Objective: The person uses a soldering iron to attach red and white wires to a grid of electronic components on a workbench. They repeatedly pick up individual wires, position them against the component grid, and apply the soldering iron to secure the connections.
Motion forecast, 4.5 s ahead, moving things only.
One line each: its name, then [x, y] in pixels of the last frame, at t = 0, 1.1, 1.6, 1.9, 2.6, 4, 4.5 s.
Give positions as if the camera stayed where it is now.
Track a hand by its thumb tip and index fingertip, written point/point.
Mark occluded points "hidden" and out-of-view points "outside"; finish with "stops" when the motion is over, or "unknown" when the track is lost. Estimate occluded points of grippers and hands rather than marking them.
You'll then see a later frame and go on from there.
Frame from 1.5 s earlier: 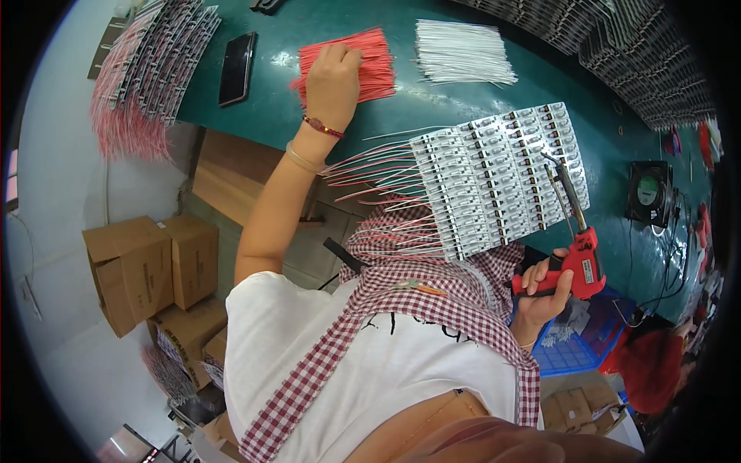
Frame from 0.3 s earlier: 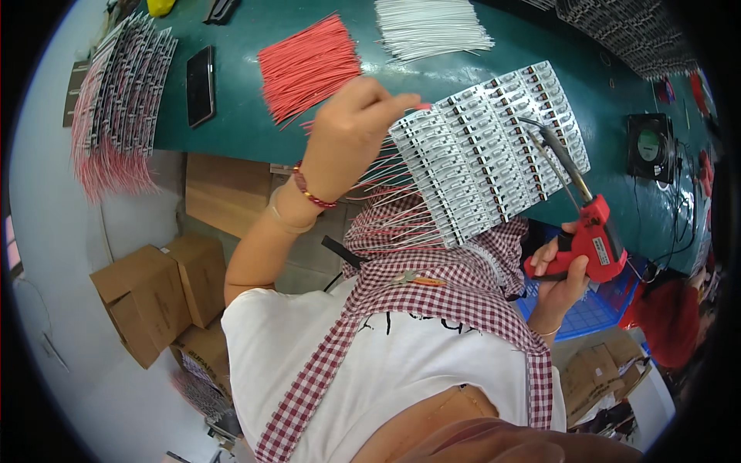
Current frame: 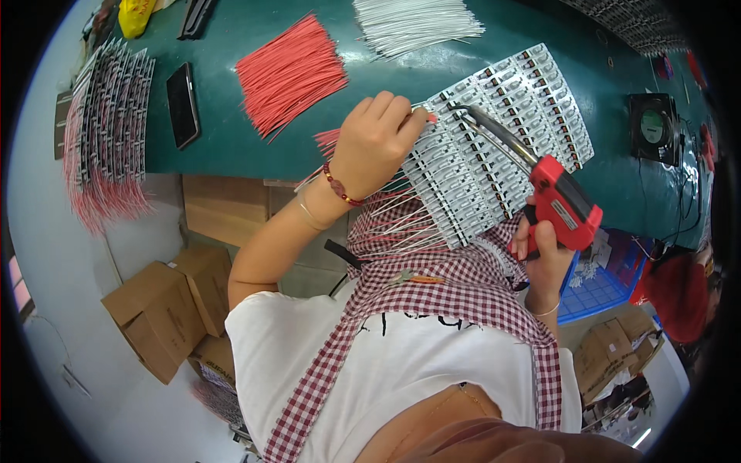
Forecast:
red soldering gun: [556, 191] [536, 199] [529, 200] [544, 206] [536, 216] [551, 227] [537, 228]
small bunch of red and white wires: [373, 131] [382, 141] [385, 143] [386, 144] [393, 152] [397, 154] [405, 165]
left hand: [405, 128]/[422, 111] [414, 135]/[428, 119] [411, 138]/[428, 120] [414, 139]/[429, 122] [423, 151]/[439, 132] [426, 150]/[440, 134] [431, 163]/[453, 146]
right hand: [542, 224]/[531, 195] [514, 229]/[520, 210] [507, 232]/[511, 220] [520, 232]/[524, 209] [515, 242]/[517, 226] [525, 254]/[524, 233] [513, 255]/[512, 241]

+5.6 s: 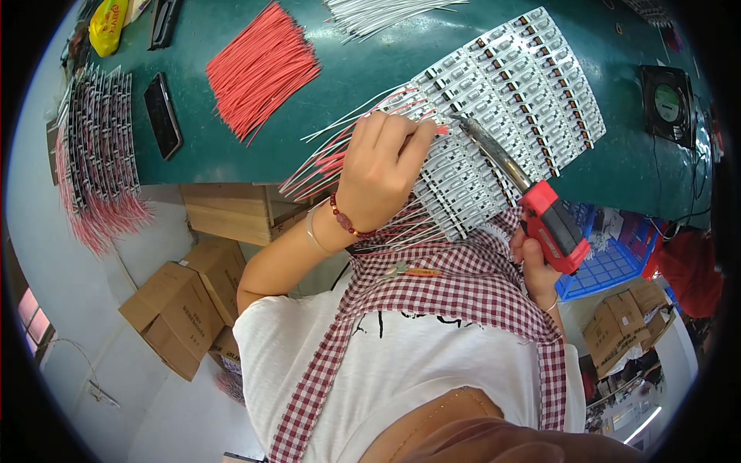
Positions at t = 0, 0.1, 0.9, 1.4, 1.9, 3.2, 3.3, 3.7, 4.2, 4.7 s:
red soldering gun: [548, 214] [551, 213] [538, 212] [537, 211] [547, 214] [633, 219] [651, 229] [692, 198] [666, 219] [607, 170]
small bunch of red and white wires: [382, 147] [378, 141] [384, 149] [384, 151] [383, 148] [369, 144] [374, 141] [345, 148] [361, 226] [393, 231]
left hand: [413, 146]/[430, 123] [408, 142]/[426, 116] [416, 141]/[433, 120] [418, 142]/[433, 120] [416, 138]/[432, 119] [399, 140]/[421, 123] [401, 138]/[423, 121] [364, 137]/[380, 125] [382, 228]/[390, 229] [419, 248]/[420, 247]
right hand: [518, 241]/[515, 223] [520, 240]/[518, 221] [509, 239]/[510, 224] [509, 236]/[512, 231] [515, 239]/[516, 221] [615, 242]/[606, 211] [636, 246]/[627, 216] [690, 197]/[682, 186] [660, 225]/[649, 199] [607, 188]/[584, 165]

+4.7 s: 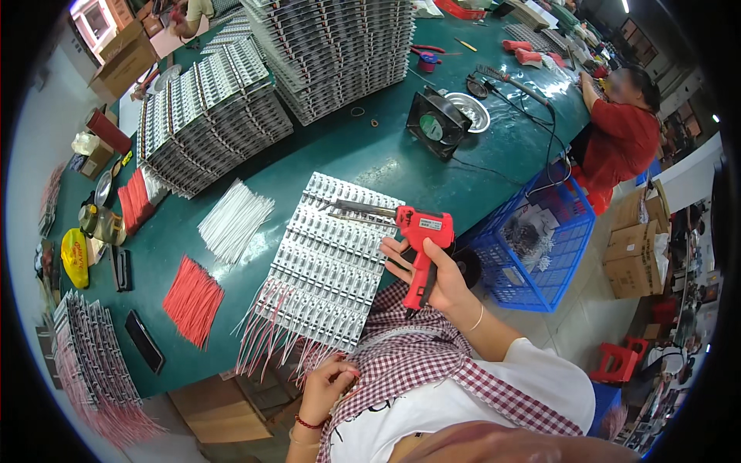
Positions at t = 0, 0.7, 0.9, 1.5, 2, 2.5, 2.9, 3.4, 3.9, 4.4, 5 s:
red soldering gun: [419, 228] [435, 224] [433, 221] [380, 253] [373, 273] [384, 259] [371, 277] [360, 284] [343, 275] [348, 292] [407, 268]
small bunch of red and white wires: [328, 374] [333, 366] [333, 364] [326, 337] [332, 332] [338, 333] [339, 331] [335, 331] [323, 322] [317, 337] [273, 323]
left hand: [353, 375]/[356, 375] [347, 365]/[354, 371] [347, 362]/[353, 366] [339, 321]/[343, 320] [348, 315]/[348, 314] [359, 317]/[359, 315] [359, 318]/[358, 317] [354, 321]/[355, 320] [341, 312]/[341, 311] [339, 324]/[339, 322] [291, 308]/[289, 302]
right hand: [427, 238]/[404, 242] [439, 235]/[415, 242] [437, 231]/[414, 238] [379, 295]/[372, 284] [363, 317]/[362, 298] [372, 308]/[368, 299] [365, 319]/[366, 292] [365, 320]/[362, 286] [355, 313]/[351, 278] [355, 319]/[352, 300] [400, 301]/[394, 283]

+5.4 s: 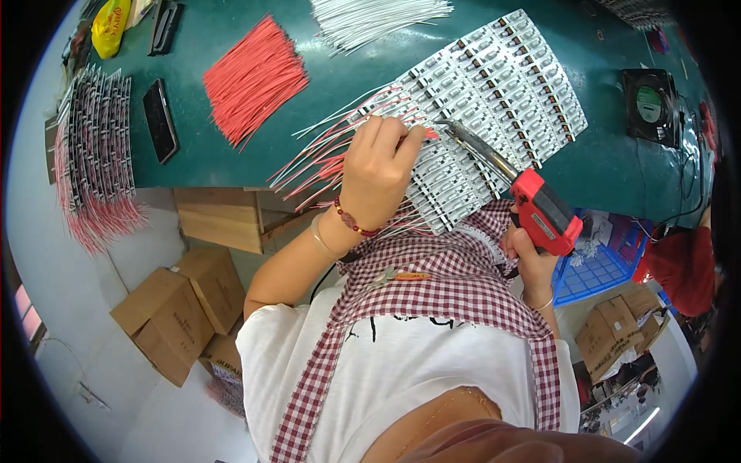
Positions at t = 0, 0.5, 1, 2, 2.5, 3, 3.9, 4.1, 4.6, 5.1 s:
red soldering gun: [537, 203] [536, 210] [537, 213] [545, 222] [536, 223] [541, 224] [525, 224] [533, 228] [535, 231] [527, 231]
small bunch of red and white wires: [376, 152] [376, 152] [375, 153] [383, 158] [390, 165] [388, 166] [390, 167] [391, 167] [393, 171] [396, 173]
left hand: [405, 148]/[420, 128] [412, 151]/[418, 132] [410, 149]/[417, 131] [411, 147]/[425, 133] [415, 157]/[433, 140] [413, 159]/[432, 138] [415, 159]/[432, 139] [414, 157]/[433, 139] [419, 162]/[436, 144] [423, 163]/[438, 146]
right hand: [513, 229]/[514, 206] [509, 234]/[512, 227] [505, 238]/[512, 221] [511, 248]/[513, 236] [506, 247]/[509, 232] [507, 249]/[510, 233] [496, 247]/[502, 234] stops

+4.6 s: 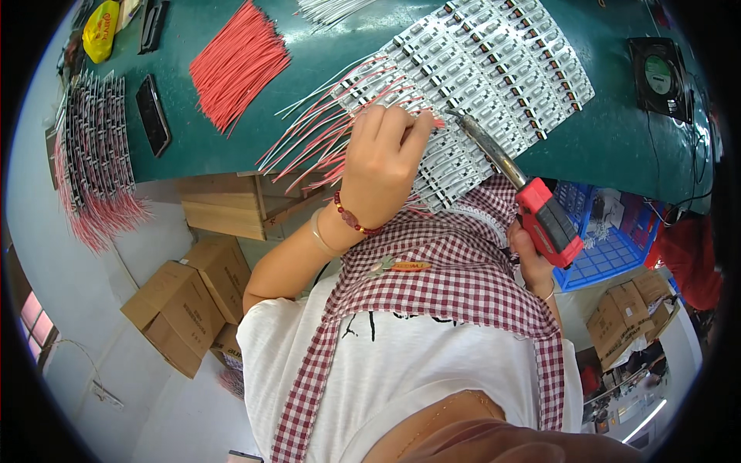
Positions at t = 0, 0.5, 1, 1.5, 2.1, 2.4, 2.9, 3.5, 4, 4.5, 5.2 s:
small bunch of red and white wires: [382, 147] [386, 149] [383, 147] [383, 147] [386, 150] [386, 150] [385, 150] [392, 157] stops
left hand: [410, 137]/[427, 115] [415, 137]/[430, 118] [409, 140]/[426, 119] [412, 141]/[429, 118] [412, 138]/[431, 117] [412, 138]/[431, 117] [414, 138]/[429, 120] [423, 143]/[436, 125] [420, 145]/[437, 127] [419, 146]/[434, 128] [427, 141]/[428, 130]

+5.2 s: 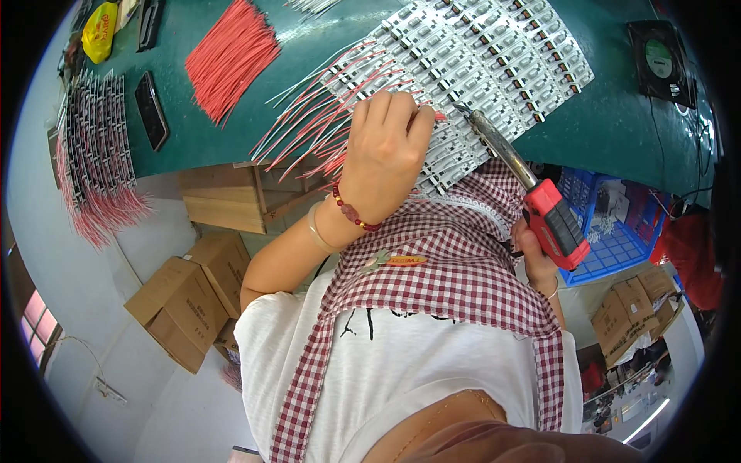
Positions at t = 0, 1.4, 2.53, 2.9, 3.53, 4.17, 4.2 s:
red soldering gun: [551, 213] [543, 217] [553, 218] [552, 225] [556, 224] [543, 227] [544, 228]
small bunch of red and white wires: [383, 144] [393, 154] [394, 154] [398, 158] [397, 157] [403, 161] [403, 161]
left hand: [422, 128]/[422, 117] [419, 142]/[440, 121] [422, 140]/[441, 122] [428, 146]/[448, 129] [431, 143]/[446, 130] [435, 148]/[452, 136] [435, 148]/[452, 136]
right hand: [510, 233]/[515, 221] [508, 238]/[514, 227] [514, 234]/[518, 225] [514, 243]/[520, 227] [517, 242]/[519, 234] stops

